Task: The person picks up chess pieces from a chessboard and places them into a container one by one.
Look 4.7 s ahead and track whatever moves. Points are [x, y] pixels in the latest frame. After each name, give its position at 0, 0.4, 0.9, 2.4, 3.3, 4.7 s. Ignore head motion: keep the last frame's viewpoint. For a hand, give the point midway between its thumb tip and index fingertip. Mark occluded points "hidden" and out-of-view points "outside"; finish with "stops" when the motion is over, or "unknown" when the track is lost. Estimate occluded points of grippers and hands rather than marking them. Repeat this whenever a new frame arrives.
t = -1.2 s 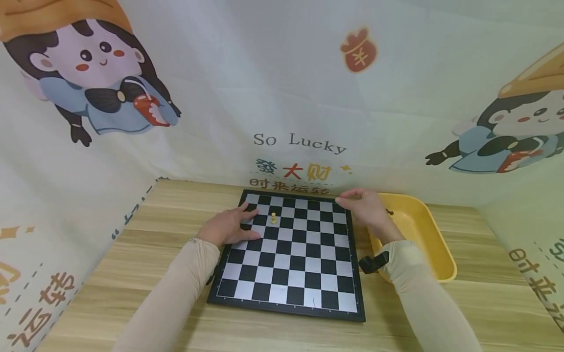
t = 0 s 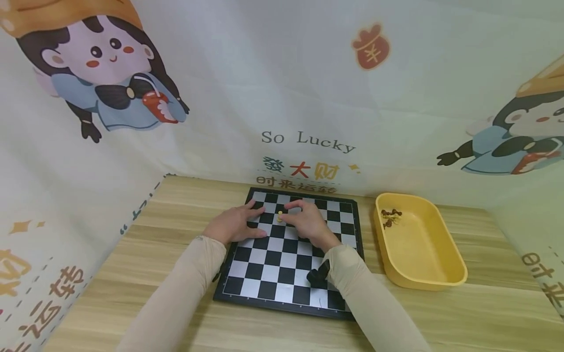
cream-colored chess pawn: [280, 216] [280, 215] [281, 216] [282, 211] [299, 203] [345, 193]
right hand: [275, 209] [273, 210] [272, 213] [274, 212] [290, 205] [332, 195]

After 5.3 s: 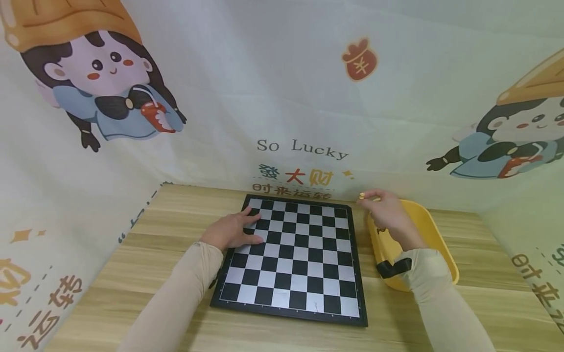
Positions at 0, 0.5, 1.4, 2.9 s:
cream-colored chess pawn: [362, 197] [381, 197] [390, 213] [388, 223]
right hand: [347, 199] [364, 199] [374, 214] [373, 222]

